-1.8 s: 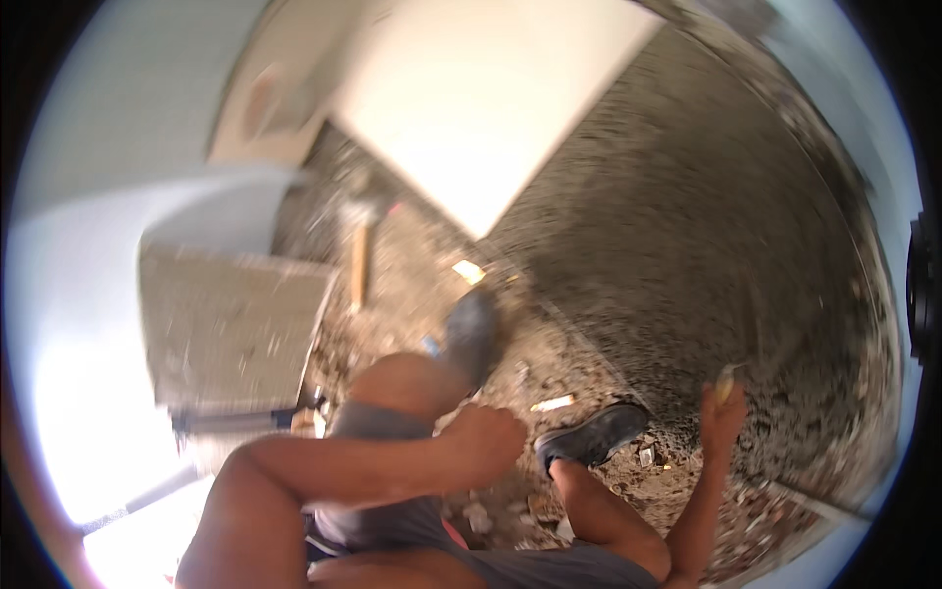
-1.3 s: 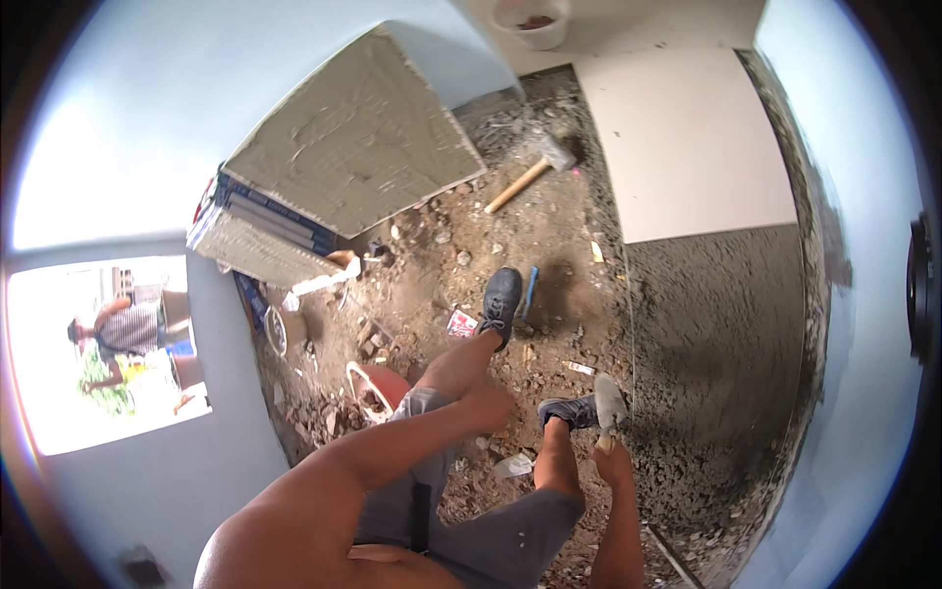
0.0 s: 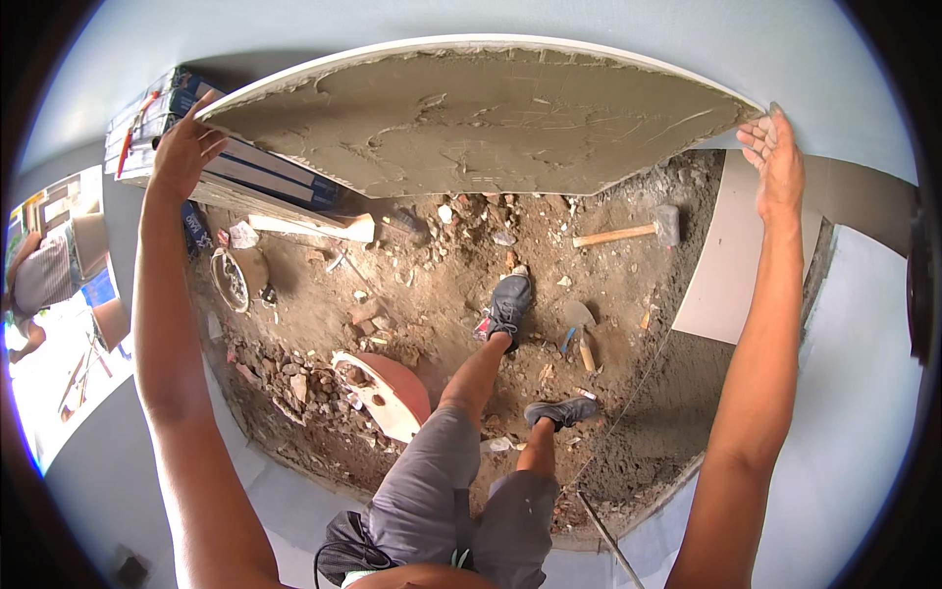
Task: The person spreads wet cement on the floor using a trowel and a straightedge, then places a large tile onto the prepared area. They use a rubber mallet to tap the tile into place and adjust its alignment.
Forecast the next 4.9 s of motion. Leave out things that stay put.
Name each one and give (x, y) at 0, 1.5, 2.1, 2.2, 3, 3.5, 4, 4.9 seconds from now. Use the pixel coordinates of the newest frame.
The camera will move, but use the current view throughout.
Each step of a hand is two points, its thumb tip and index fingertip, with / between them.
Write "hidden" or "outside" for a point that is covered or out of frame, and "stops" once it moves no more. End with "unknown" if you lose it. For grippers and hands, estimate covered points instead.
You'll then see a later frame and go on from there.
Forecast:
large beige tile: (478, 118) (468, 304) (455, 364) (469, 384) (639, 411) (672, 381) (676, 378) (676, 372)
left hand: (200, 104)/(217, 98) (300, 303)/(293, 324) (278, 360)/(264, 369) (304, 377)/(283, 372) (703, 372)/(685, 363) (715, 346)/(699, 336) (713, 345)/(698, 332) (709, 335)/(696, 319)
right hand: (775, 112)/(749, 116) (635, 285)/(632, 287) (608, 404)/(599, 416) (610, 436)/(600, 443) (630, 510)/(618, 506) (637, 479)/(630, 473) (638, 471)/(633, 463) (640, 464)/(633, 457)

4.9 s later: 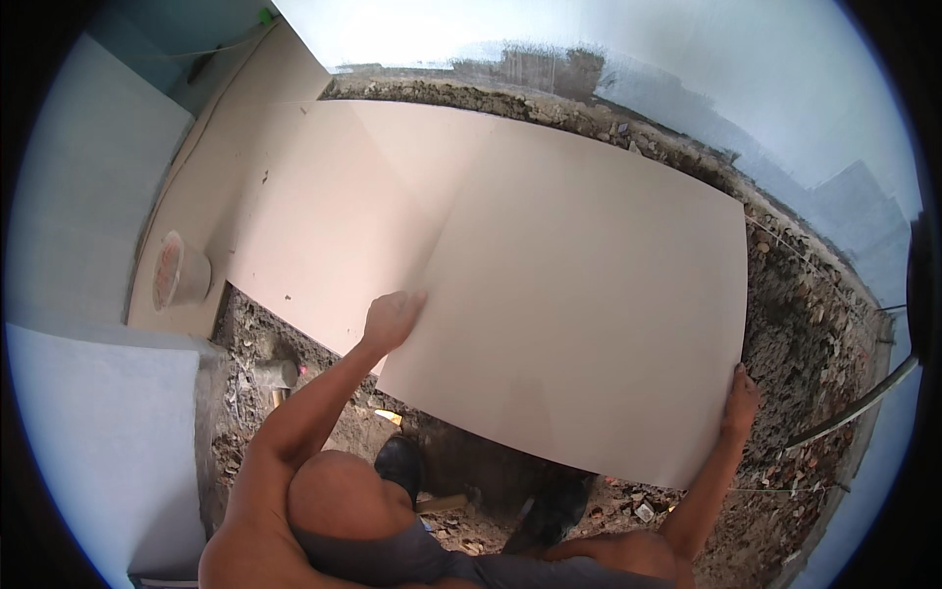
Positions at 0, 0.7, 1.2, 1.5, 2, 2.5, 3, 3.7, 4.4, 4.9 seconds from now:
left hand: (422, 293)/(406, 317) (435, 294)/(410, 316) (433, 299)/(407, 321) (452, 315)/(427, 293) (484, 358)/(467, 310) (480, 359)/(459, 311) (478, 360)/(459, 306) (440, 347)/(457, 287) (468, 329)/(510, 260) (475, 335)/(513, 263)
right hand: (742, 366)/(728, 377) (732, 362)/(719, 389) (602, 337)/(630, 300) (595, 338)/(611, 302) (590, 330)/(612, 294) (544, 127)/(591, 64) (553, 300)/(571, 270) (580, 568)/(582, 567) (631, 573)/(610, 584) (631, 580)/(631, 582)

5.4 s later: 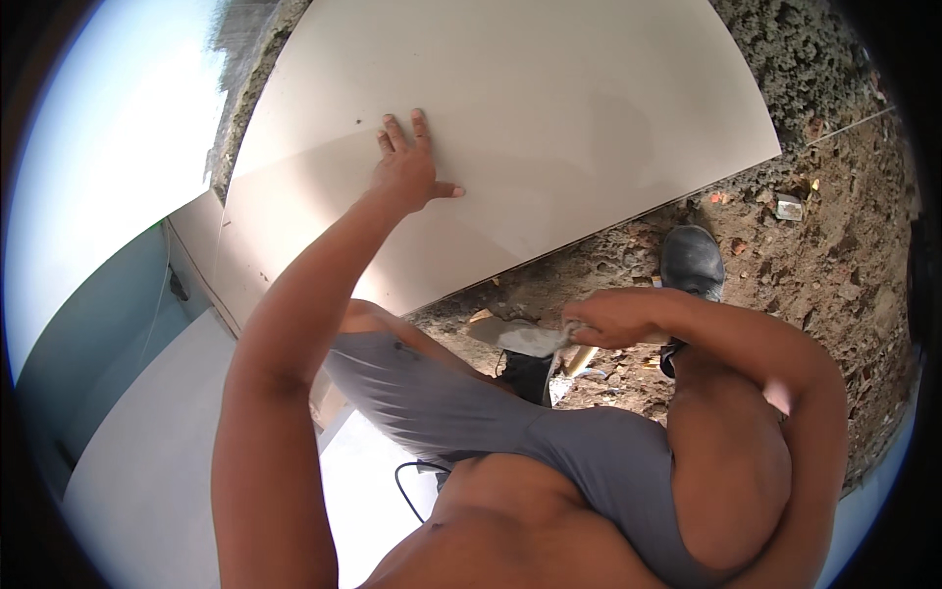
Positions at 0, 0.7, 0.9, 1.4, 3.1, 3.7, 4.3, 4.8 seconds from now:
narrow flat-ended trowel with wooden handle: (533, 339) (620, 279) (711, 264) (861, 223) (894, 189) (826, 288) (853, 293) (853, 293)
left hand: (459, 195)/(412, 114) (456, 195)/(410, 113) (447, 196)/(407, 113) (446, 196)/(405, 115) (471, 199)/(433, 142) (330, 297)/(327, 287) (433, 339)/(425, 341) (413, 350)/(407, 354)
right hand: (577, 338)/(570, 322) (655, 297)/(657, 277) (723, 281)/(721, 264) (863, 255)/(856, 250) (873, 217)/(879, 220) (822, 329)/(825, 326) (770, 328)/(775, 323) (756, 357)/(765, 352)

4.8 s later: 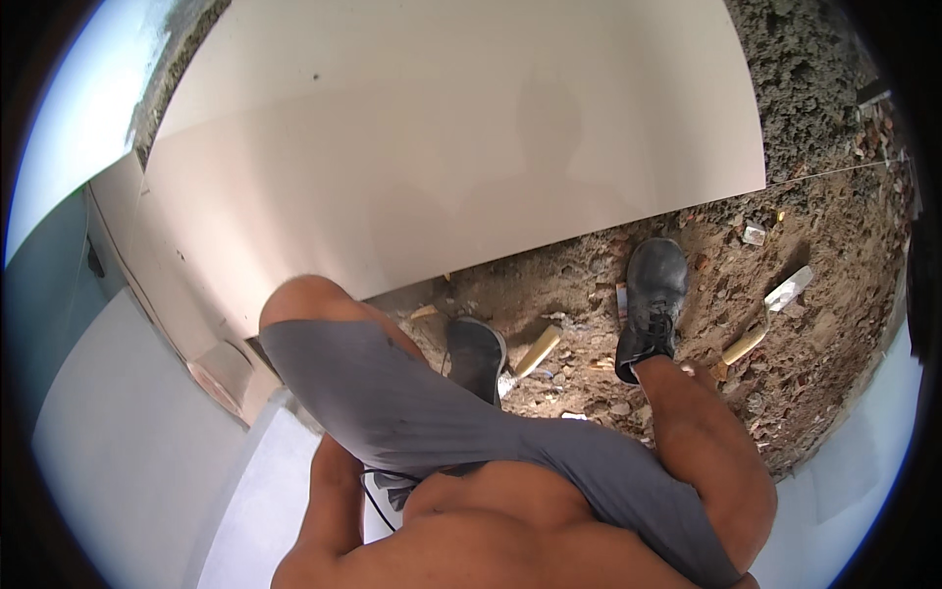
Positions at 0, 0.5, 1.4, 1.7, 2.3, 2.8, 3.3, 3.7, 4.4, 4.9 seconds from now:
rubber mallet with wooden handle: hidden (132, 302) outside outside hidden outside (695, 137) (694, 168) hidden hidden
left hand: (341, 340)/(334, 344) (132, 290)/(148, 292) (429, 117)/(351, 94) (433, 127)/(355, 102) (433, 136)/(355, 97) (481, 102)/outside (472, 105)/outside (461, 100)/outside (477, 110)/outside (514, 123)/(429, 35)
right hand: (698, 362)/(705, 357) (698, 263)/(697, 229) outside (466, 7)/(506, 44) outside (672, 32)/(677, 67) (708, 241)/(702, 243) (706, 279)/(704, 281) outside outside

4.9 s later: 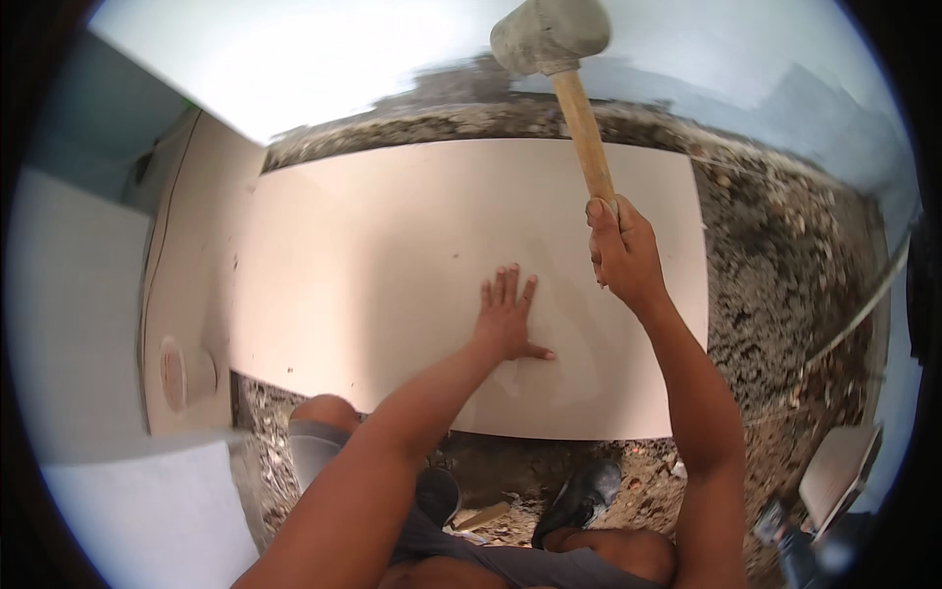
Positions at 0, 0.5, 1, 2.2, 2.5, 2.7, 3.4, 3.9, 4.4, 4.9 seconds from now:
rubber mallet with wooden handle: (571, 96) (523, 176) (569, 296) (676, 222) (688, 226) (695, 244) (736, 370) (671, 423) (681, 356) (643, 286)
left hand: (549, 356)/(530, 276) (566, 358)/(531, 300) (573, 394)/(546, 342) (505, 322)/(461, 279) (568, 359)/(556, 285) (581, 364)/(585, 283) (580, 364)/(588, 285) unknown
right hand: (591, 209)/(594, 234) (557, 264)/(568, 282) (569, 354)/(581, 359) (652, 307)/(645, 317) (676, 308)/(671, 332) (676, 302)/(673, 325) (700, 408)/(694, 415) (668, 479)/(662, 489) (665, 433)/(662, 448) (637, 361)/(648, 361)

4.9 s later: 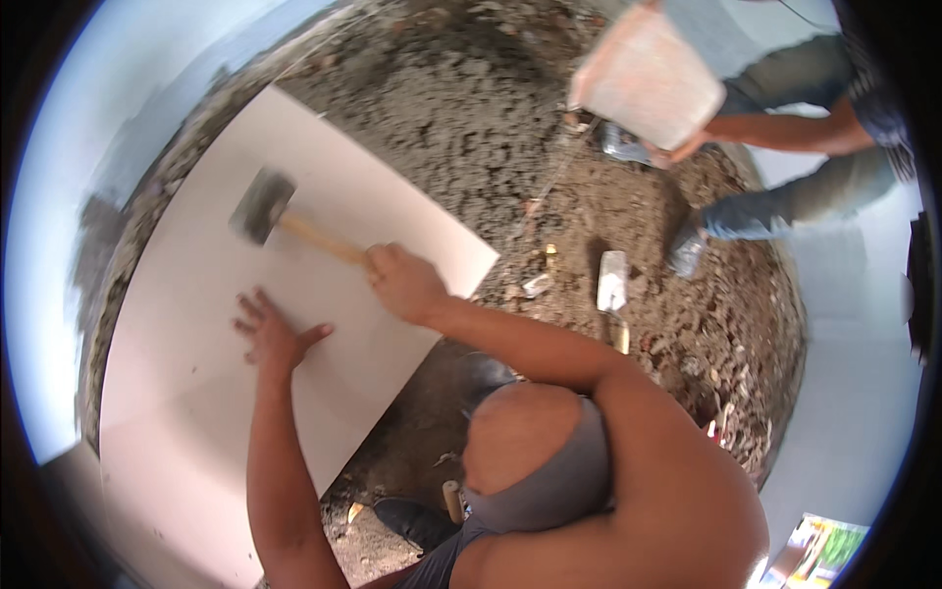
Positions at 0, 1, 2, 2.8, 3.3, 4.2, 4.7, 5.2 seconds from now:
rubber mallet with wooden handle: (297, 227) (331, 263) stops
pointed trowel with wooden handle: (452, 502) hidden (426, 438) (362, 53) (330, 76) (543, 238) (464, 197) (457, 194)
right hand: (371, 277)/(385, 263) (626, 315)/(642, 298) (459, 402)/(448, 404) (392, 78)/(401, 71) (350, 71)/(367, 70) (581, 231)/(579, 214) (492, 193)/(498, 183) (488, 191)/(495, 189)

